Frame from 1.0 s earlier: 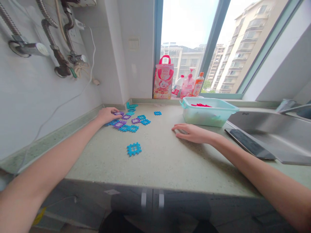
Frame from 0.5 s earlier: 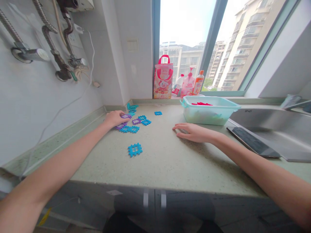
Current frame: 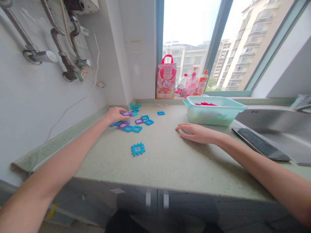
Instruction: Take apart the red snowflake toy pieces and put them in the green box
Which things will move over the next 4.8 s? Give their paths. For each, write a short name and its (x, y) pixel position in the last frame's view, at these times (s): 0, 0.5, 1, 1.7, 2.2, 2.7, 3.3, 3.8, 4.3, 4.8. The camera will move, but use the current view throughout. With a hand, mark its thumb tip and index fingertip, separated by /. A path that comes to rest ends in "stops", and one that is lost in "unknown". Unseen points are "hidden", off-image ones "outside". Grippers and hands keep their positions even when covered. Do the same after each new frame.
bunch of purple snowflake pieces: (126, 114) (123, 122) (124, 122) (126, 119) (125, 115) (117, 112) (122, 116) (130, 118) (126, 117) (121, 115)
linked teal snowflake pieces: (133, 129) (133, 129) (133, 129) (138, 122) (136, 119) (140, 123) stops
blue snowflake piece: (114, 124) (114, 124) hidden hidden (120, 126) (123, 117) (128, 120) (123, 122) (117, 124) (117, 124)
left hand: (130, 118)/(127, 113) (119, 126)/(126, 119) (120, 128)/(131, 122) (130, 125)/(131, 118) (128, 119)/(128, 117) (122, 107)/(120, 106) (128, 108)/(126, 110) (134, 120)/(133, 116) unknown

